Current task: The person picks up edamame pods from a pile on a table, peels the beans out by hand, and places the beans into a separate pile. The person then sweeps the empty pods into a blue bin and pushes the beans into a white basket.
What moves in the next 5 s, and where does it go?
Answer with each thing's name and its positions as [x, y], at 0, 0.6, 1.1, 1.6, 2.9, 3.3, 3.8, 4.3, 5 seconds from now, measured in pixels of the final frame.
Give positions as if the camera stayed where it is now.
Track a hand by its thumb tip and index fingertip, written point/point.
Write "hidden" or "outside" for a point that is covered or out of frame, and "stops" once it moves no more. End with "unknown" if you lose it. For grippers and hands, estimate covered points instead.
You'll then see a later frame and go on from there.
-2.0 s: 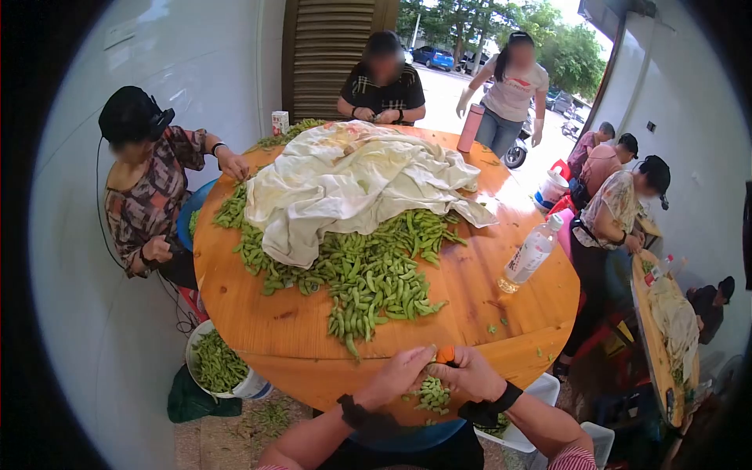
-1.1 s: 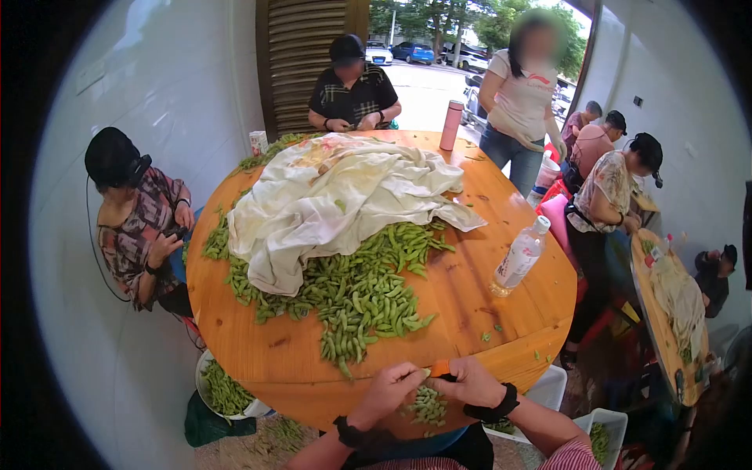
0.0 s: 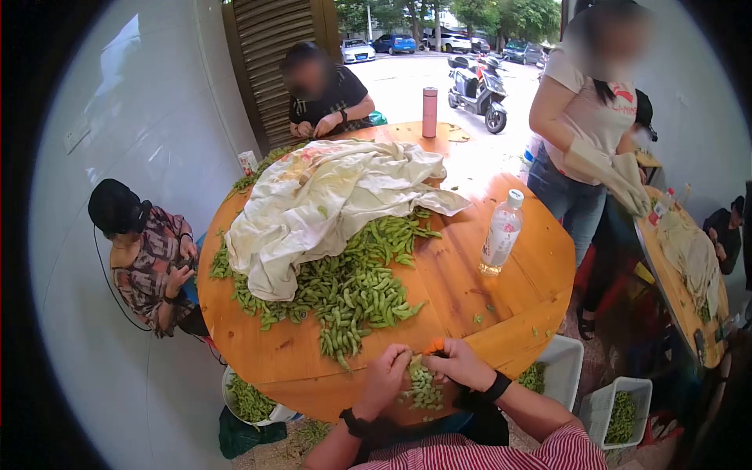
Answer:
small black cutting tool: [439, 355] [462, 367] [460, 371] [451, 358] [446, 352] [445, 344] hidden hidden hidden
green edamame pod: [415, 360] [429, 358] [434, 362] [431, 362] hidden hidden hidden hidden hidden
left hand: [408, 355]/[410, 354] [422, 365]/[422, 357] [423, 367]/[421, 362] [429, 372]/[426, 369] [427, 350]/[426, 366] [419, 353]/[423, 360] [418, 357]/[422, 351] [421, 347]/[420, 362] [424, 347]/[421, 357]
right hand: [424, 360]/[420, 361] [440, 354]/[440, 356] [436, 364]/[432, 363] [439, 363]/[434, 363] [437, 354]/[447, 355] [434, 347]/[445, 347] [430, 355]/[440, 351] [436, 357]/[438, 354] [431, 360]/[435, 360]

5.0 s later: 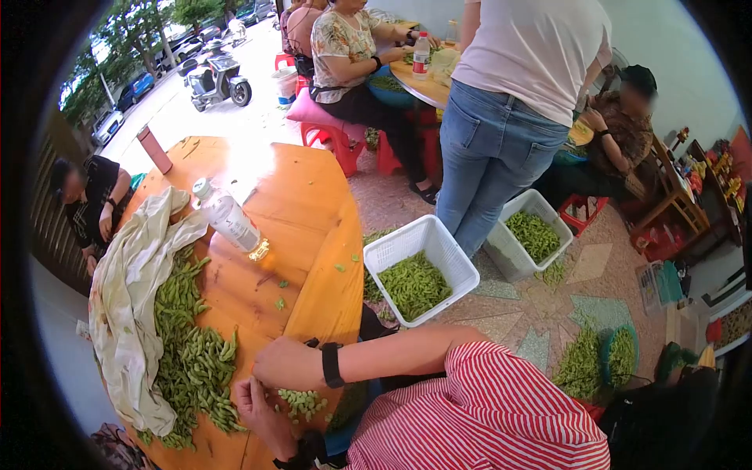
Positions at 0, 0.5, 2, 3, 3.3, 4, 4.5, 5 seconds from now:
small black cutting tool: hidden hidden hidden [275, 345] [280, 359] [285, 372] stops
green edamame pod: hidden hidden hidden [238, 400] [257, 387] [273, 388] [277, 388] [279, 387]
left hand: [250, 377]/[258, 386] [253, 380]/[259, 384] [269, 414]/[267, 408] [244, 409]/[242, 404] [262, 400]/[262, 393] [277, 401]/[267, 394] [282, 401]/[270, 396] [285, 400]/[282, 396]
right hand: [272, 379]/[276, 374] [275, 383]/[280, 380] [254, 311]/[255, 291] [271, 352]/[260, 348] [277, 365]/[270, 360] [282, 383]/[283, 380] [283, 381]/[291, 373] [282, 383]/[285, 378]

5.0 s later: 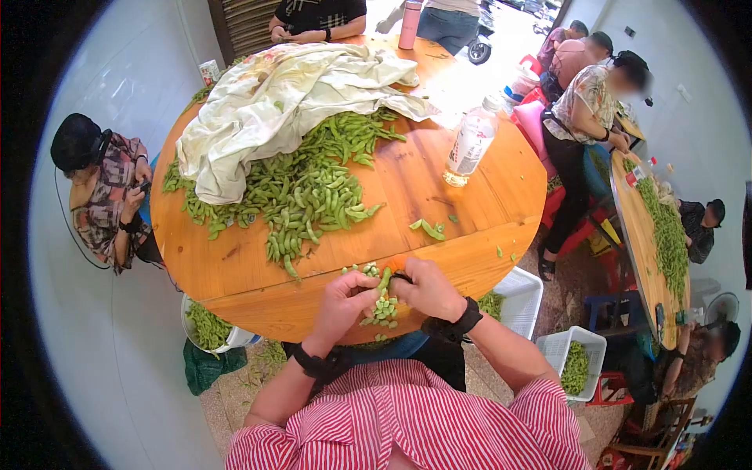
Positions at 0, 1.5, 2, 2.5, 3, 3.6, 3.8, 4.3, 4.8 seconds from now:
small black cutting tool: [402, 278] [416, 287] [413, 286] [414, 296] [414, 299] [407, 278] [430, 245] [400, 279] [418, 247]
green edamame pod: [384, 281] [371, 259] [380, 274] [385, 279] [384, 277] hidden hidden hidden hidden
green edamame pod: hidden hidden hidden hidden hidden [415, 225] [415, 239] [374, 269] [409, 225]
left hand: [375, 294]/[375, 288] [366, 262]/[367, 260] [378, 279]/[376, 270] [380, 285]/[378, 271] [386, 287]/[381, 282] [349, 258]/[360, 260] [352, 261]/[362, 262] [371, 271]/[369, 264] [370, 273]/[370, 268]
right hand: [395, 282]/[396, 280] [402, 260]/[388, 259] [386, 267]/[384, 268] [387, 275]/[385, 280] [388, 276]/[386, 283] [388, 281]/[392, 284] [418, 244]/[422, 234] [380, 284]/[383, 275] [404, 250]/[408, 244]

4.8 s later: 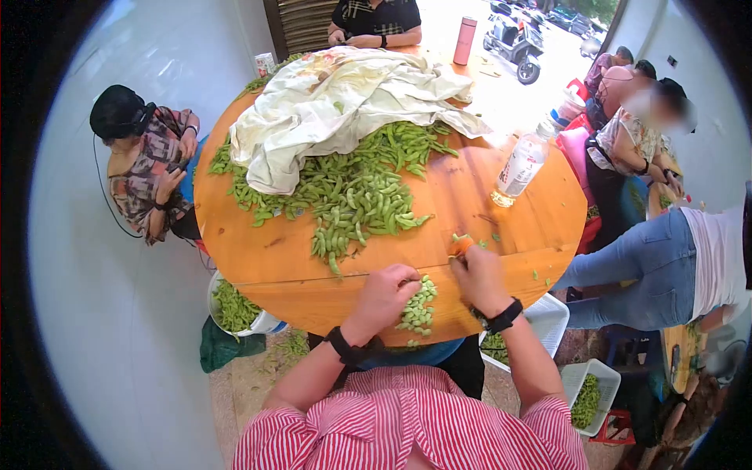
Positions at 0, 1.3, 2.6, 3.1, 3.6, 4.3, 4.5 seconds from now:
small black cutting tool: [462, 261] [437, 285] [437, 291] [444, 277] hidden hidden hidden
green edamame pod: hidden [416, 278] [423, 287] [426, 274] [426, 256] hidden hidden
left hand: [414, 280]/[413, 275] [410, 284]/[409, 282] [417, 300]/[414, 286] [416, 268]/[420, 277] [419, 251]/[417, 263] [425, 263]/[415, 273] [421, 266]/[415, 275]
right hand: [448, 262]/[453, 256] [426, 288]/[422, 293] [428, 294]/[424, 300] [430, 281]/[427, 283] [430, 263]/[432, 273] [434, 270]/[439, 267] [430, 273]/[435, 274]

